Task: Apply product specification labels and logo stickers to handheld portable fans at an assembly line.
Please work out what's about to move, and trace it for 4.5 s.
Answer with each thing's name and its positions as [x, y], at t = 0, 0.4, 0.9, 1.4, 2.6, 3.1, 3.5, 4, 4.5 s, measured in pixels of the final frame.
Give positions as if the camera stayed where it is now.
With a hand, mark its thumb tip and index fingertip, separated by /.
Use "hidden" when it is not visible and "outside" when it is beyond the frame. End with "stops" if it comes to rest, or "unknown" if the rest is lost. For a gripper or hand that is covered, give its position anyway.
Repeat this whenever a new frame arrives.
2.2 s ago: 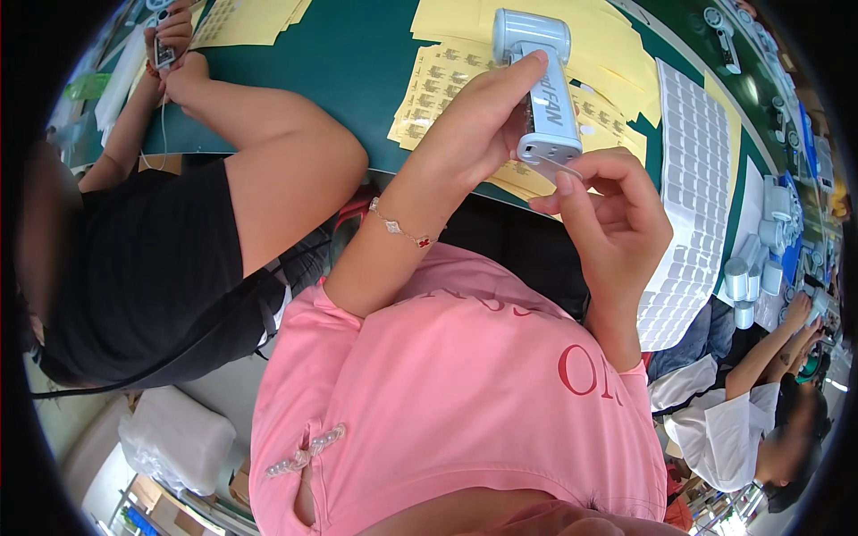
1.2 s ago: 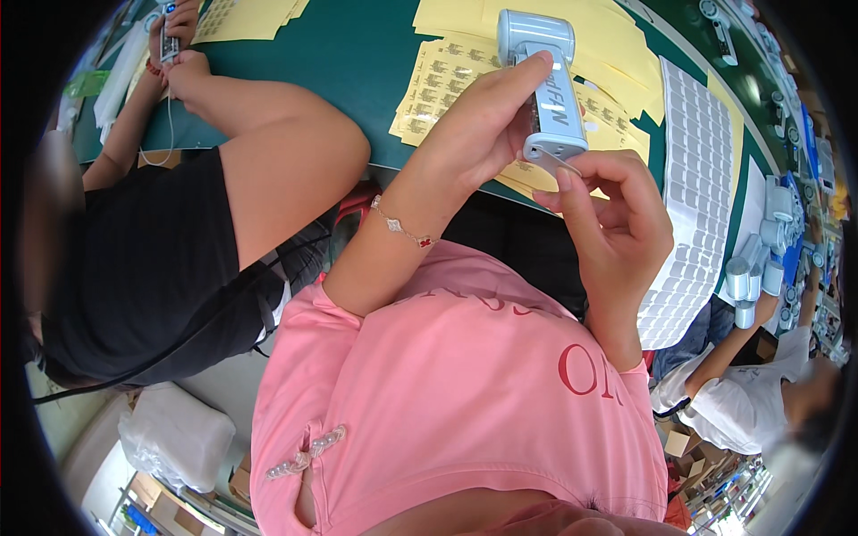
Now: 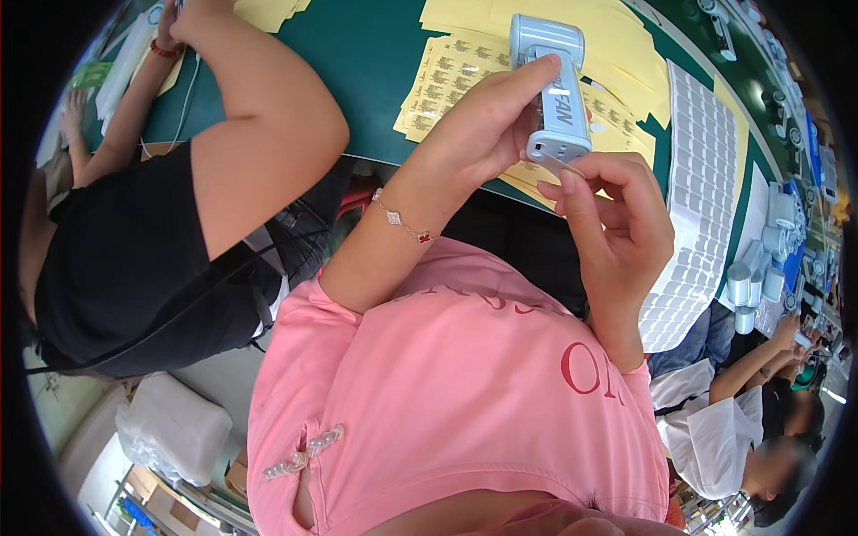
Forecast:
light blue handheld fan: [554, 87] [552, 88] [552, 87] [552, 89] [548, 93] [531, 83] [521, 89] [532, 96] [493, 1]
left hand: [552, 59]/[578, 73] [551, 61]/[578, 74] [548, 61]/[577, 76] [548, 63]/[577, 78] [547, 64]/[575, 80] [528, 52]/[557, 67] [517, 59]/[545, 76] [522, 67]/[548, 72] [530, 37]/[510, 19]
right hand: [565, 176]/[574, 166] [565, 174]/[575, 164] [564, 172]/[576, 165] [568, 174]/[576, 168] [569, 170]/[577, 170] [562, 161]/[578, 157] [569, 162]/[651, 115] [562, 156]/[568, 123] [528, 60]/[548, 16]

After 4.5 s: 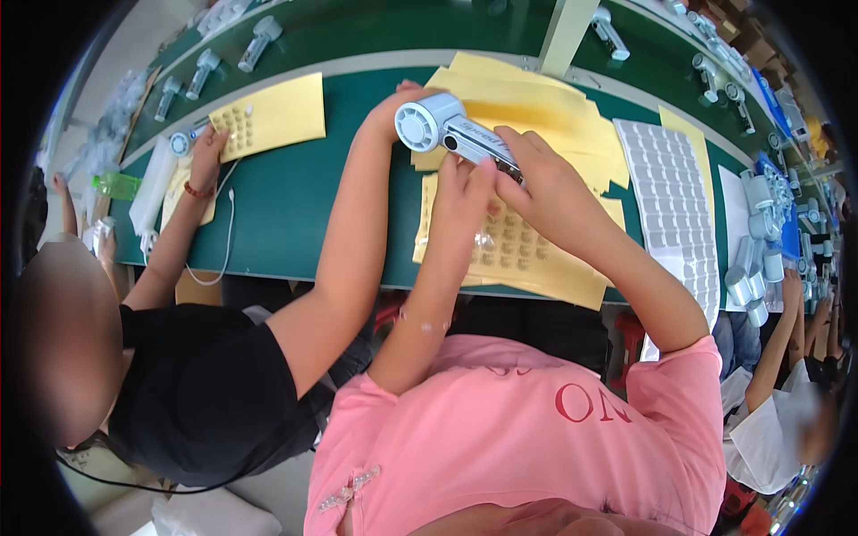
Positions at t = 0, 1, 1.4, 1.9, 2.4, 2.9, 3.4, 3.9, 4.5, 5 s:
light blue handheld fan: [459, 135] [220, 134] stops
light blue handheld fan: hidden outside outside [595, 121] [563, 192] [550, 181] [549, 179] [546, 182] [542, 182] [498, 187]
left hand: [493, 160]/[476, 141] [491, 260]/[476, 229] [488, 274]/[471, 254] [515, 223]/[447, 153] [528, 152]/[575, 182] [504, 160]/[553, 185] [552, 188]/[525, 204] [551, 191]/[523, 207] [552, 195]/[525, 209] [472, 163]/[497, 177]
right hand: [498, 178]/[504, 131] [453, 1]/[456, 1] outside [647, 32]/[592, 49] [692, 232]/[685, 219] [612, 244]/[612, 239] [577, 203]/[580, 198] [574, 198]/[580, 202] [585, 217]/[589, 216] [593, 209]/[603, 196]

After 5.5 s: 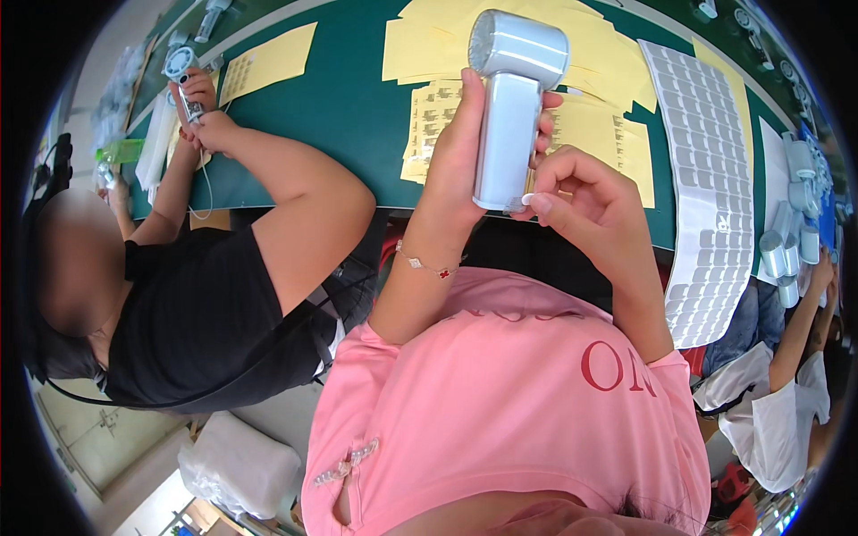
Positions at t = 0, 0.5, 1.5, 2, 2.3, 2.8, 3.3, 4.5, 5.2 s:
light blue handheld fan: [513, 107] [504, 116] [501, 124] [416, 67] [376, 26] [374, 35] stops
light blue handheld fan: hidden hidden hidden outside outside outside [460, 100] [510, 93] [516, 99]
small clear specification label: [516, 202] [510, 201] [499, 201] hidden hidden hidden hidden hidden hidden
left hand: [452, 70]/[548, 93] [443, 74]/[544, 93] [436, 79]/[537, 96] [374, 77]/[441, 53] [477, 132]/[454, 97] [501, 170]/[477, 127] [451, 128]/[495, 100] [543, 99]/[501, 95] [548, 104]/[500, 106]
right hand: [538, 202]/[541, 190] [528, 202]/[535, 188] [518, 197]/[527, 190] [455, 118]/[500, 12] [414, 39]/outside outside [529, 148]/[551, 77] [566, 113]/[574, 109] [564, 111]/[574, 111]

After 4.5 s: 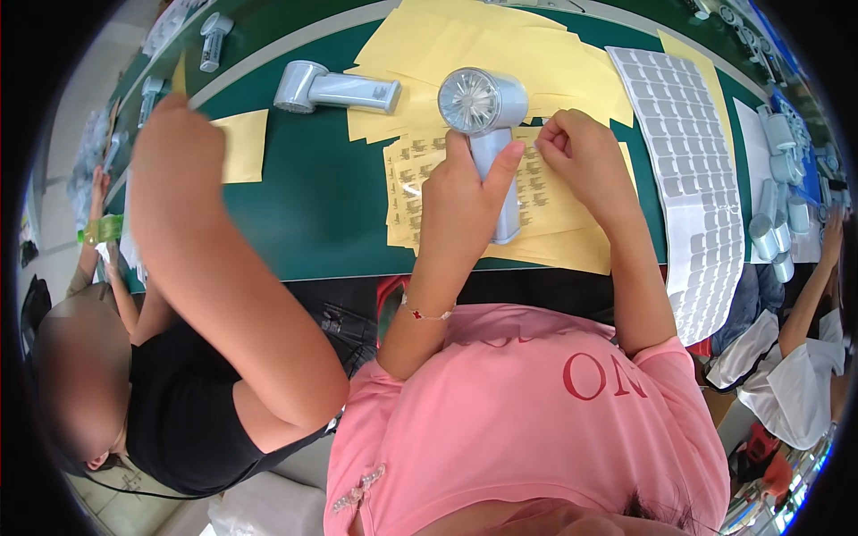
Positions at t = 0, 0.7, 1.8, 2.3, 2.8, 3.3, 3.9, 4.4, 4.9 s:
light blue handheld fan: [489, 145] [496, 151] [494, 177] [493, 184] [511, 192] [517, 197] [506, 193] [496, 203] [491, 226]
small clear specification label: hidden [532, 143] [514, 262] [506, 262] [518, 267] [520, 269] hidden hidden hidden
left hand: [523, 142]/[478, 139] [529, 148]/[478, 150] [464, 132]/[515, 140] [466, 136]/[512, 159] [490, 137]/[530, 170] [497, 146]/[533, 161] [475, 151]/[524, 143] [501, 196]/[486, 178] [509, 234]/[481, 203]
right hand: [545, 142]/[552, 137] [543, 140]/[552, 138] [533, 251]/[538, 243] [526, 252]/[531, 244] [534, 260]/[542, 250] [537, 260]/[551, 258] [548, 297]/[534, 267] [610, 178]/[612, 172] [574, 161]/[576, 94]

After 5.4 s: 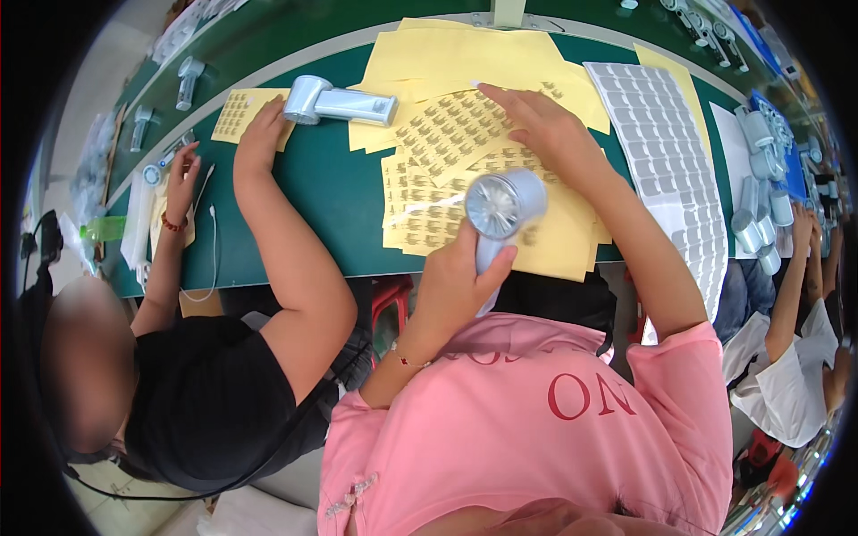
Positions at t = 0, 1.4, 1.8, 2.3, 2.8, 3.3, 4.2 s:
light blue handheld fan: [496, 237] [415, 297] [431, 288] [420, 294] [381, 306] [355, 285] [444, 202]
yellow sheet of printed labels: [485, 214] [491, 284] [488, 276] [488, 277] [494, 314] [481, 230] [500, 192]
yellow sheet of printed labels: [472, 126] [491, 186] [498, 186] [495, 183] [495, 182] [546, 152] hidden
left hand: [512, 249]/[483, 220] [392, 298]/[431, 270] [412, 280]/[446, 268] [404, 288]/[427, 273] [357, 320]/[395, 262] [326, 308]/[356, 225] [439, 204]/[445, 195]
right hand: [520, 134]/[484, 91] [501, 214]/[512, 154] [496, 211]/[513, 152] [495, 209]/[515, 146] [531, 182]/[541, 132] [550, 203]/[550, 156] [486, 51]/outside

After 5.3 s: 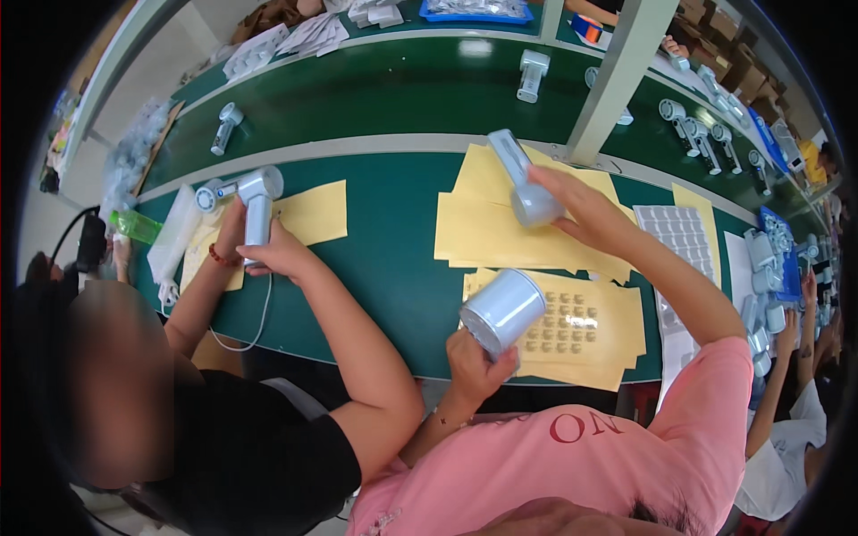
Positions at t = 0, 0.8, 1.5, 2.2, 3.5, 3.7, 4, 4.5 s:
light blue handheld fan: [499, 322] [499, 342] [523, 298] [565, 316] [526, 326] [525, 332] [542, 337] [560, 347]
light blue handheld fan: [524, 182] [553, 209] stops
light blue handheld fan: [532, 75] [491, 56] [619, 225] stops
small clear specification label: hidden hidden hidden [561, 366] [535, 394] [533, 395] [531, 409] [548, 406]
left hand: [518, 345]/[497, 330] [514, 360]/[504, 336] [500, 276]/[549, 283] [555, 292]/[586, 300] [524, 322]/[532, 310] [523, 328]/[525, 313] [522, 322]/[564, 318] [545, 329]/[581, 333]
right hand: [554, 218]/[526, 160] [504, 86]/[511, 44] [649, 266]/[682, 219] [649, 380]/[649, 377] [591, 330]/[599, 321] [594, 332]/[609, 312] [694, 360]/[696, 354] [682, 361]/[682, 354]

